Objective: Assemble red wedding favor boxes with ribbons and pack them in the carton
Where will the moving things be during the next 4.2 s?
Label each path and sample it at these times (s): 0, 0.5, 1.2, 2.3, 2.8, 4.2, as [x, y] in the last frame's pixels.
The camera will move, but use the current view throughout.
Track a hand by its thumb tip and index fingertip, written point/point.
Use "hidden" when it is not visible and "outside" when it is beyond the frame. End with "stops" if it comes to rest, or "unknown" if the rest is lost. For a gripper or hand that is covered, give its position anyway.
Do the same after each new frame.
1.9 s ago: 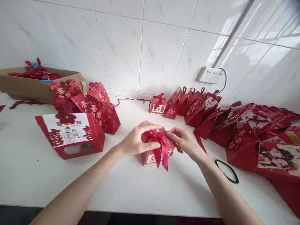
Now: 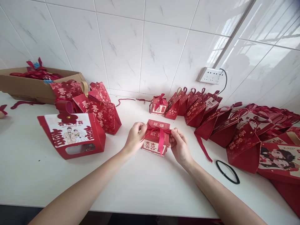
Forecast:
small red favor box with ribbon bow: [157, 138] [155, 137] [159, 132] stops
left hand: [148, 125]/[146, 129] [160, 133]/[151, 123] [164, 145]/[154, 115] [161, 136]/[149, 122] [161, 136]/[149, 122] [151, 121]/[151, 121]
right hand: [172, 129]/[174, 138] [164, 133]/[168, 135] [160, 147]/[170, 118] [172, 130]/[175, 136] [172, 126]/[171, 133] [164, 147]/[168, 116]

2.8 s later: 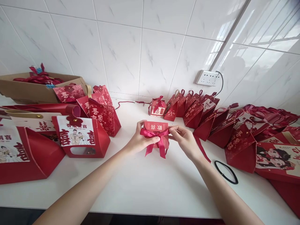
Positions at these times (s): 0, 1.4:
left hand: [159, 137]/[148, 123] [149, 122]/[150, 123]
right hand: [170, 127]/[169, 134] [162, 148]/[166, 118]

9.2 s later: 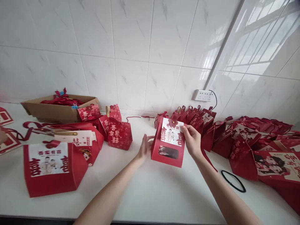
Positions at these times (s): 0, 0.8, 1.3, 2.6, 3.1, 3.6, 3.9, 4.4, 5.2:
red favor box with window and white couple picture: [169, 142] [169, 146] [176, 153] [177, 150] [171, 150] [173, 151] [173, 146] stops
left hand: [150, 132]/[157, 136] [166, 148]/[162, 142] [171, 156]/[169, 147] [168, 149]/[171, 150] [163, 143]/[171, 145] [163, 145]/[177, 149] [163, 139]/[179, 147] [161, 138]/[176, 145] [164, 140]/[176, 147]
right hand: [182, 127]/[180, 130] [178, 140]/[178, 136] [182, 139]/[181, 140] unknown

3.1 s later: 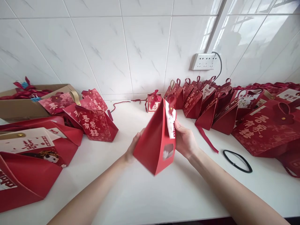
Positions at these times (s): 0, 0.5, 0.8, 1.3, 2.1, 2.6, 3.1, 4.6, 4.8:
red favor box with window and white couple picture: [157, 137] [160, 138] [159, 133] [157, 132] [158, 132] [158, 132] [159, 133] [160, 135] [162, 132]
left hand: [143, 132]/[158, 131] [140, 136]/[166, 135] [143, 126]/[168, 132] [142, 125]/[165, 130] [145, 127]/[166, 132] [146, 128]/[166, 132] [147, 128]/[167, 132] [146, 127]/[160, 128] [147, 129]/[157, 126]
right hand: [173, 120]/[166, 118] [171, 121]/[167, 122] [172, 119]/[169, 118] [160, 131]/[162, 128] [160, 133]/[164, 131] [162, 131]/[166, 131] [163, 132]/[167, 133] [164, 134]/[169, 122] [166, 133]/[174, 115]

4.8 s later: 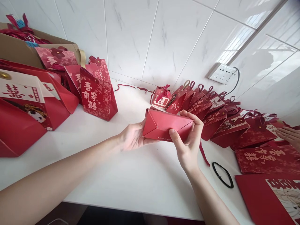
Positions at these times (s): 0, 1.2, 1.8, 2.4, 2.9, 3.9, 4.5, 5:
red favor box with window and white couple picture: [166, 126] [163, 127] [163, 127] [156, 125] [156, 124] [158, 123] [159, 127] [157, 125]
left hand: [152, 119]/[161, 120] [155, 122]/[149, 114] [149, 115]/[149, 114] [144, 112]/[146, 114] [143, 109]/[150, 112] [151, 118]/[150, 115] [152, 124]/[151, 118] [152, 121]/[149, 116]
right hand: [172, 129]/[186, 113] [163, 129]/[181, 105] [171, 126]/[187, 104] [180, 117]/[168, 113] [182, 116]/[172, 116] [173, 125]/[174, 120] [177, 121]/[180, 117] [173, 117]/[169, 117]

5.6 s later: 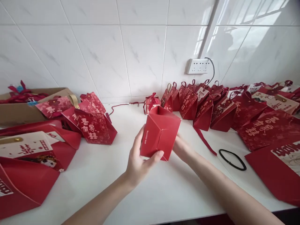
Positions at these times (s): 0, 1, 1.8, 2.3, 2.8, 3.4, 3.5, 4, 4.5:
red favor box with window and white couple picture: [159, 133] [159, 137] [146, 123] [141, 123] [141, 123] [139, 124] [139, 125] [139, 127] [148, 134]
red floral favor box with gold characters: [188, 106] [188, 106] [179, 110] [170, 114] [173, 119] [176, 114] [176, 114] [182, 114] [183, 113]
left hand: [161, 153]/[146, 127] [164, 155]/[152, 125] [150, 139]/[136, 120] [150, 136]/[131, 118] [151, 138]/[130, 119] [150, 136]/[131, 119] [149, 135]/[131, 119] [151, 142]/[135, 122] [156, 154]/[132, 121]

